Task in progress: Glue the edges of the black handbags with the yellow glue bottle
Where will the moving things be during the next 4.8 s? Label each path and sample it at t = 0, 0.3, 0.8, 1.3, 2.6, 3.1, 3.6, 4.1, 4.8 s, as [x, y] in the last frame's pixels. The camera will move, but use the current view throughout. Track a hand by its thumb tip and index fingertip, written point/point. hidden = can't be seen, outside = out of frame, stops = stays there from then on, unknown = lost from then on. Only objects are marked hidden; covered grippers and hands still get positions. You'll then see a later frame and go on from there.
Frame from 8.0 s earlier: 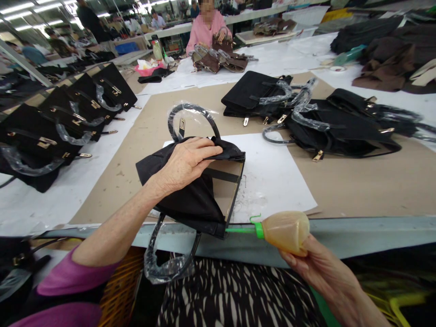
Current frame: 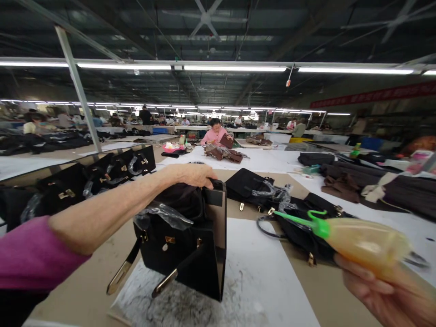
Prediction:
yellow glue bottle with green nozzle: hidden [292, 218] [281, 213] [278, 216] [269, 241] [263, 265] [260, 283] [265, 275] [251, 248]
black handbag with wrapped handles: [185, 238] [188, 253] [193, 252] [192, 252] hidden [195, 252] [195, 250] [194, 237] [183, 238]
left hand: [210, 188]/[212, 190] [214, 203]/[218, 204] [221, 208]/[224, 210] [221, 209]/[225, 211] unknown

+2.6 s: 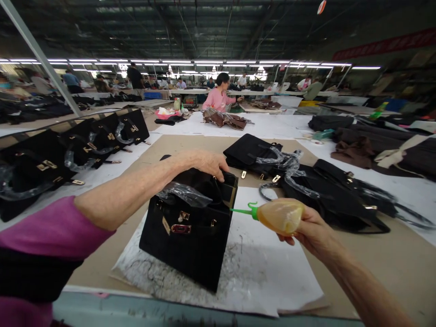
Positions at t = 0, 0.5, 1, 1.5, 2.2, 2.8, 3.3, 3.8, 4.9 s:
yellow glue bottle with green nozzle: [280, 215] [269, 238] [263, 252] [270, 247] [255, 218] [249, 233] [247, 237] [248, 241] [250, 297]
black handbag with wrapped handles: hidden [191, 225] [191, 224] [187, 213] [173, 215] [169, 230] [162, 238] [158, 243] [157, 246]
right hand: [284, 223]/[274, 206] [275, 245]/[264, 227] [266, 259]/[254, 242] [279, 252]/[264, 239] [259, 219]/[252, 212] [252, 234]/[244, 227] [251, 237]/[244, 231] [253, 245]/[248, 237] [259, 298]/[248, 289]

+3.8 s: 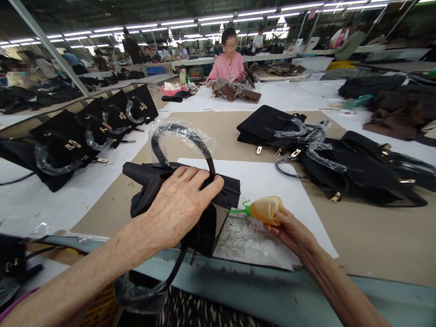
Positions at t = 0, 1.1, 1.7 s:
yellow glue bottle with green nozzle: [266, 210] [271, 254] [275, 248]
right hand: [272, 213]/[266, 206] [281, 254]/[268, 247] [286, 252]/[280, 243]

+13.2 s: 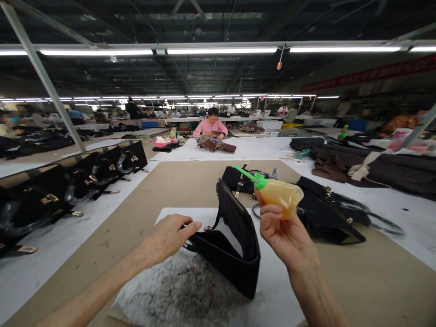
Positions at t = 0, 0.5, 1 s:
yellow glue bottle with green nozzle: [281, 196] [273, 192] [250, 189]
left hand: [201, 222]/[193, 237] [230, 254]/[234, 246] [198, 215]/[201, 219]
right hand: [280, 199]/[261, 193] [269, 193]/[252, 188] [254, 186]/[239, 185]

